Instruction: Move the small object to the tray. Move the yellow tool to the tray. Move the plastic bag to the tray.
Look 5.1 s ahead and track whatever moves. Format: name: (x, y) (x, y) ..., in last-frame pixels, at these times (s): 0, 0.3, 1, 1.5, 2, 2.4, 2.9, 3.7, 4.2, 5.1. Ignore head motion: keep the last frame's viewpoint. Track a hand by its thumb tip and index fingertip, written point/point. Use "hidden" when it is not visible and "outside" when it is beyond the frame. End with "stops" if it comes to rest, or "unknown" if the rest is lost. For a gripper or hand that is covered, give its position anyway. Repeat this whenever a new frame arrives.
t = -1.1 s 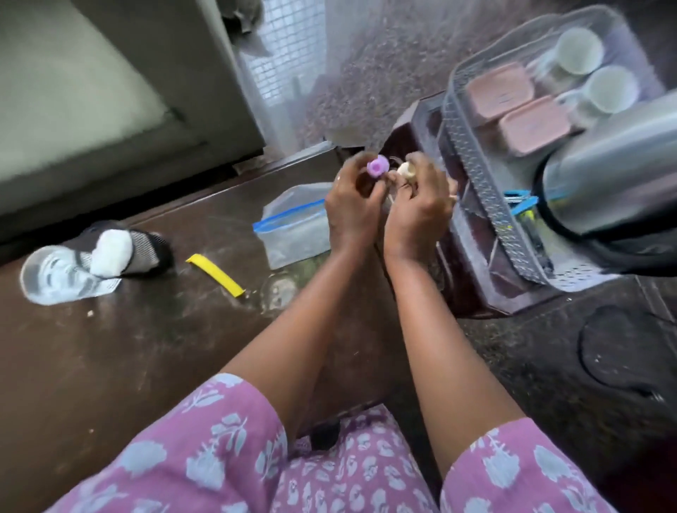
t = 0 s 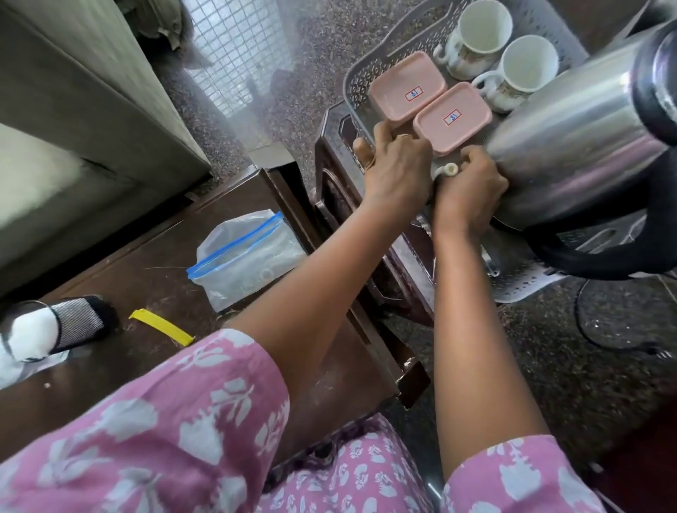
small purple bottle: (385, 178) (412, 172) stops
long yellow plastic tool: (163, 326) (163, 326) (160, 327) (165, 317) (238, 235) (358, 145) (416, 137) (408, 151) stops
left hand: (415, 165)/(420, 156) (380, 174)/(377, 141) (152, 344)/(139, 316) (141, 330)/(129, 317) (198, 234)/(197, 223) (311, 126)/(312, 110) (368, 116)/(367, 118) (384, 131)/(373, 105) (239, 231)/(222, 215) (198, 274)/(204, 283)
right hand: (464, 171)/(459, 153) (413, 176)/(409, 156) (168, 332)/(169, 325) (179, 327)/(187, 319) (257, 254)/(261, 245) (377, 176)/(384, 160) (456, 167)/(456, 137) (431, 163)/(423, 143) (287, 231)/(275, 221) (292, 251)/(296, 224)

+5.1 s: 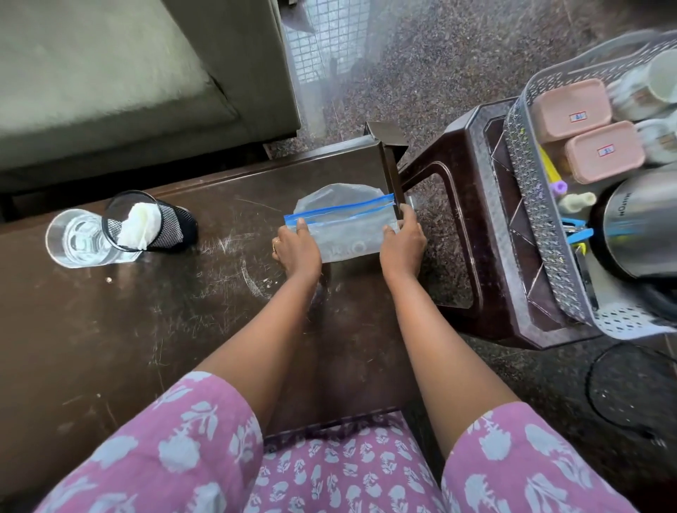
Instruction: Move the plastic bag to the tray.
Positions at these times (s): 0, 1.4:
clear plastic bag with blue zipper: (342, 223) (653, 100)
left hand: (297, 220)/(292, 231) (566, 129)/(574, 80)
right hand: (391, 228)/(402, 204) (674, 126)/outside

